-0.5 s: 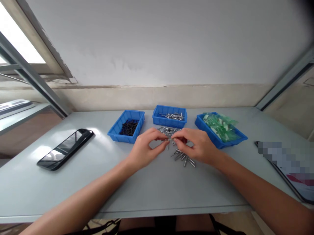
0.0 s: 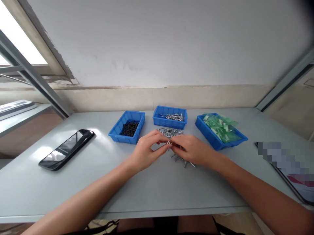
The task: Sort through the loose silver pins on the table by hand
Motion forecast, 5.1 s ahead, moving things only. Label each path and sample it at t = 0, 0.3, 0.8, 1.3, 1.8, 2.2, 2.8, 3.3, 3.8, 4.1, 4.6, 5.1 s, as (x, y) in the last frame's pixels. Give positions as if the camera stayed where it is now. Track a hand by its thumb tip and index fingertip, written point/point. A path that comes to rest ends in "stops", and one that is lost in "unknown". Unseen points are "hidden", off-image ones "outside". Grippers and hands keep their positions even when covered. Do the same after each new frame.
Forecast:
right hand: (171, 147)/(173, 151) (173, 145)/(166, 142) (173, 143)/(170, 144) (174, 144)/(169, 139) (173, 144)/(170, 145) (174, 146)/(174, 149) (176, 142)/(174, 143) (175, 141)/(172, 139) (173, 145)/(170, 144) (175, 143)/(173, 142) (175, 143)/(170, 139) (176, 142)/(172, 141)

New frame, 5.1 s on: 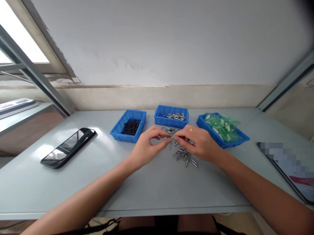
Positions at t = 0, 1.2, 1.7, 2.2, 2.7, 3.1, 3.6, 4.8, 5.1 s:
silver metal pin: (172, 138) (170, 137) (168, 139) (170, 138) (175, 128) hidden hidden hidden hidden
left hand: (170, 141)/(171, 138) (169, 138)/(170, 137) (170, 141)/(170, 140) (169, 140)/(170, 139) (168, 139)/(168, 133) (168, 152)/(170, 150) (164, 145)/(168, 142) (168, 142)/(170, 143) (169, 142)/(169, 143)
right hand: (178, 141)/(174, 140) (174, 143)/(173, 144) (175, 142)/(172, 140) (176, 145)/(171, 140) (180, 134)/(177, 134) (179, 135)/(173, 129) (174, 144)/(170, 143) (173, 146)/(175, 150) (172, 146)/(177, 151)

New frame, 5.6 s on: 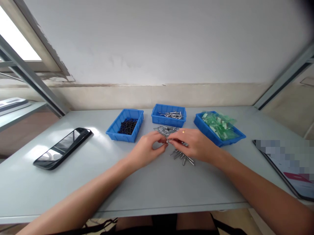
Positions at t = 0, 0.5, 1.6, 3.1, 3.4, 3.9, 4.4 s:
left hand: (165, 145)/(167, 146) (166, 142)/(168, 142) (164, 141)/(167, 141) (164, 140)/(166, 141) (165, 142)/(166, 143) (167, 149)/(167, 151) (166, 138)/(167, 135)

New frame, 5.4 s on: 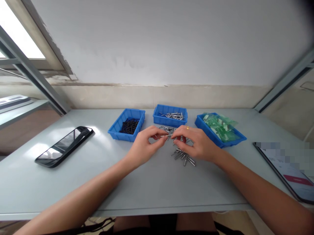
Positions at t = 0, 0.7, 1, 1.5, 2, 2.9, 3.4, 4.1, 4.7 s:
silver metal pin: hidden hidden hidden (173, 134) (170, 138) (168, 141) (168, 135) (172, 140) (169, 135)
left hand: (166, 137)/(168, 135) (167, 151)/(169, 149) (174, 160)/(172, 155) (163, 142)/(164, 143) (164, 142)/(165, 142) (167, 140)/(168, 141) (162, 136)/(164, 137) (167, 148)/(169, 150) (163, 137)/(164, 137)
right hand: (176, 143)/(172, 142) (178, 135)/(175, 132) (177, 136)/(174, 134) (175, 138)/(172, 136) (176, 138)/(172, 139) (171, 145)/(172, 148) (176, 141)/(174, 141) (177, 143)/(175, 143) (177, 138)/(174, 137)

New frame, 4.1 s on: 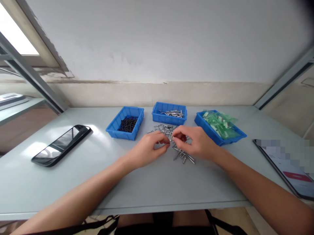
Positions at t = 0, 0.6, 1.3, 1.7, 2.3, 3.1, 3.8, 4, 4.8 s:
left hand: (166, 146)/(168, 148) (162, 135)/(163, 135) (162, 137)/(164, 136) (164, 139)/(166, 138) (163, 142)/(165, 136) (163, 147)/(164, 145) stops
right hand: (176, 141)/(174, 141) (176, 136)/(173, 135) (175, 137)/(173, 137) (175, 138)/(174, 138) (180, 124)/(175, 117) (181, 132)/(180, 134) (185, 115)/(184, 106) (183, 119)/(180, 112) (178, 134)/(172, 130)

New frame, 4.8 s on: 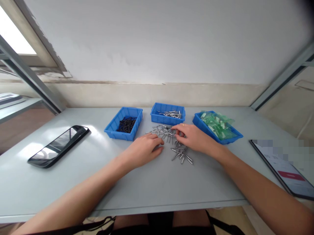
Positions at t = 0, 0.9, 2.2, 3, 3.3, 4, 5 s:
silver metal pin: (173, 132) (167, 141) (168, 133) (168, 136) (168, 135) (169, 141) (167, 138)
left hand: (162, 148)/(164, 146) (165, 140)/(165, 142) (162, 137)/(161, 138) (163, 138)/(165, 139) (161, 136)/(162, 137) (164, 148)/(166, 149) (163, 138)/(165, 138)
right hand: (177, 135)/(171, 131) (173, 146)/(173, 148) (176, 135)/(174, 133) (172, 142)/(171, 142) (174, 137)/(173, 136) (174, 142)/(172, 141) (170, 143)/(168, 143)

